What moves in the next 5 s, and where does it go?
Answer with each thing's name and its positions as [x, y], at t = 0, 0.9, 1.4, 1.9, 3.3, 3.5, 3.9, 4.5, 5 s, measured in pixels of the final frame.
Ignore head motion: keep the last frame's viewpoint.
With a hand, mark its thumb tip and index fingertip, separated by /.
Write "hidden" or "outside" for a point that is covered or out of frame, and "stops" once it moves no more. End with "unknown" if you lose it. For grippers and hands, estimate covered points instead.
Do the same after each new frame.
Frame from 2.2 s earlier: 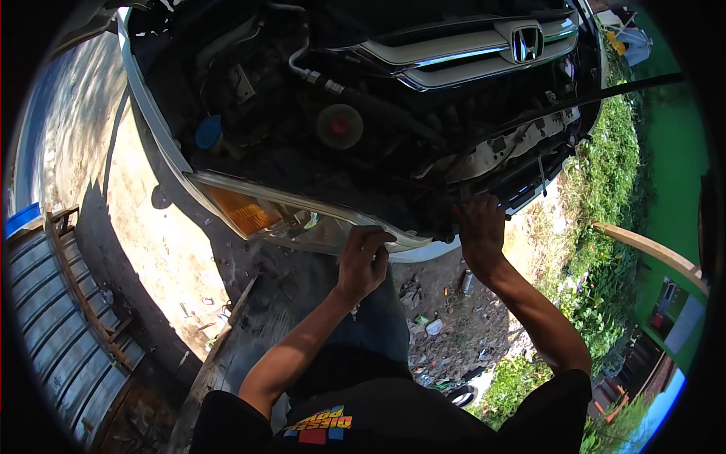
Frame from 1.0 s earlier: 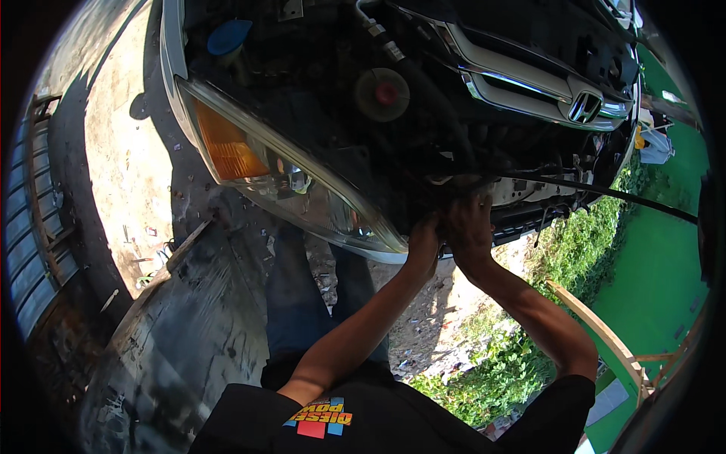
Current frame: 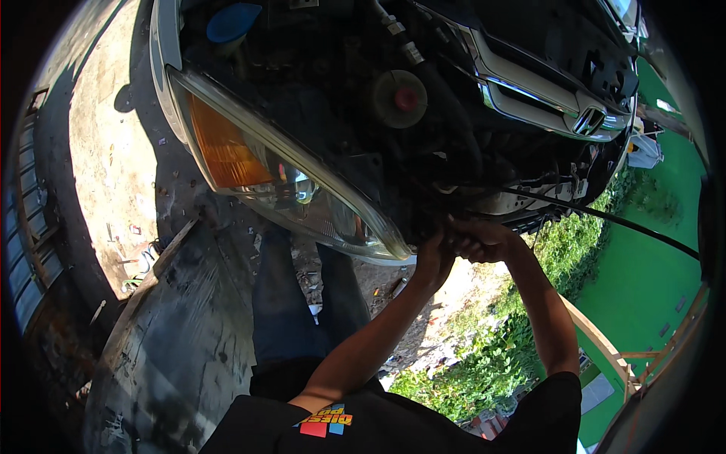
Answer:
left hand: [438, 224]/[455, 229] [443, 223]/[455, 214] [444, 232]/[454, 226] [449, 228]/[456, 221] [449, 233]/[438, 223] [441, 222]/[434, 219] [426, 213]/[431, 213] [421, 214]/[432, 215] [423, 220]/[435, 226]
right hand: [451, 220]/[456, 242] [464, 236]/[469, 213] [466, 249]/[450, 228] [472, 245]/[454, 222] [471, 232]/[454, 213] [467, 231]/[460, 214] [470, 228]/[463, 217] [478, 232]/[469, 219] [473, 234]/[462, 217]

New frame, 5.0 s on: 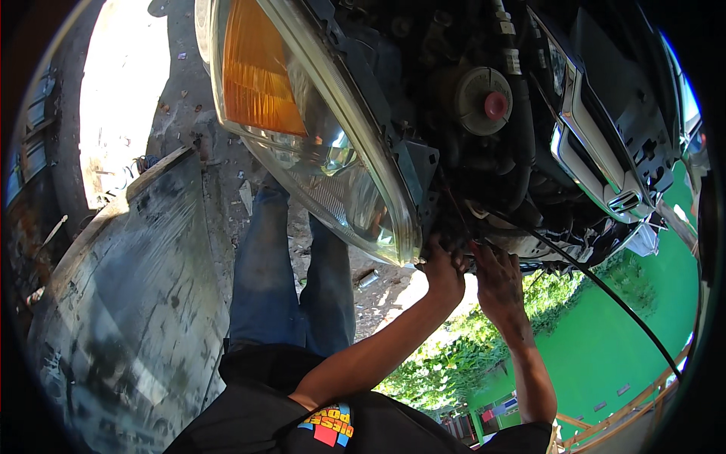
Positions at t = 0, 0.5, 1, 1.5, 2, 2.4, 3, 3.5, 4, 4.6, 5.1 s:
left hand: [436, 230]/[446, 240] [435, 230]/[445, 240] [439, 233]/[445, 242] [433, 234]/[445, 244] [449, 239]/[463, 242] [458, 243]/[466, 258] [458, 236]/[469, 238] [471, 229]/[477, 239] [455, 237]/[474, 245] [454, 230]/[472, 231] [461, 232]/[478, 238]
right hand: [482, 264]/[478, 243] [479, 256]/[471, 239] [478, 261]/[471, 240] [473, 262]/[470, 243] [483, 231]/[474, 266] [482, 242]/[469, 265] [467, 284]/[492, 259] [471, 254]/[479, 251] [469, 248]/[474, 269] [473, 260]/[491, 245] [467, 249]/[470, 265]

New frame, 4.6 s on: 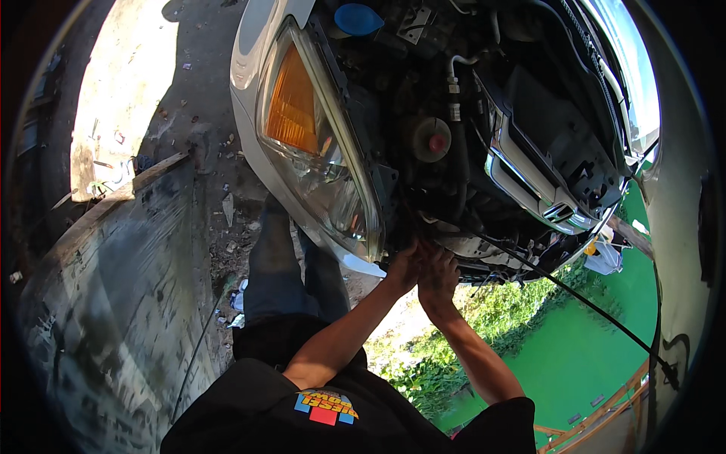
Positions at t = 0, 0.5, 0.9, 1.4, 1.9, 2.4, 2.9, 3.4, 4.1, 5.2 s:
red-handled pliers: [427, 252] [426, 258] [427, 259] [412, 261] [412, 255] [416, 266] [410, 281] [413, 303] [387, 326] [356, 318]
left hand: [412, 238]/[427, 240] [417, 239]/[431, 245] [413, 246]/[425, 249] [405, 244]/[409, 255] [402, 237]/[411, 249] [409, 248]/[414, 256] [397, 248]/[410, 253] [398, 250]/[387, 228] [403, 219]/[393, 205] [390, 208]/[388, 200]
right hand: [428, 262]/[442, 250] [422, 253]/[425, 266] [422, 256]/[429, 265] [420, 256]/[416, 262] [410, 260]/[420, 254] [415, 260]/[409, 257] [416, 280]/[403, 274] [405, 320]/[390, 313] [377, 333]/[367, 324] [345, 323]/[338, 315]

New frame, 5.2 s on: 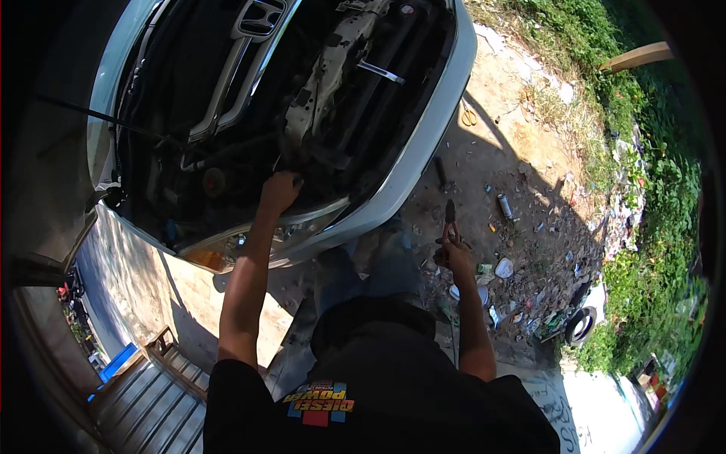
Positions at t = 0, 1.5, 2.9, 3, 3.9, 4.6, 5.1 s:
red-handled pliers: [450, 224] [294, 200] [315, 173] [311, 171] [297, 183] [285, 179] [318, 180]
left hand: [299, 183]/[296, 182] [268, 194]/[286, 180] [295, 163]/[302, 163] [297, 166]/[304, 167] [287, 175]/[294, 177] [280, 173]/[288, 177] [284, 173]/[282, 169]
right hand: [445, 241]/[438, 243] [295, 214]/[299, 203] [319, 190]/[328, 190] [316, 186]/[322, 187] [295, 192]/[305, 188] [288, 191]/[298, 189] [318, 199]/[321, 190]

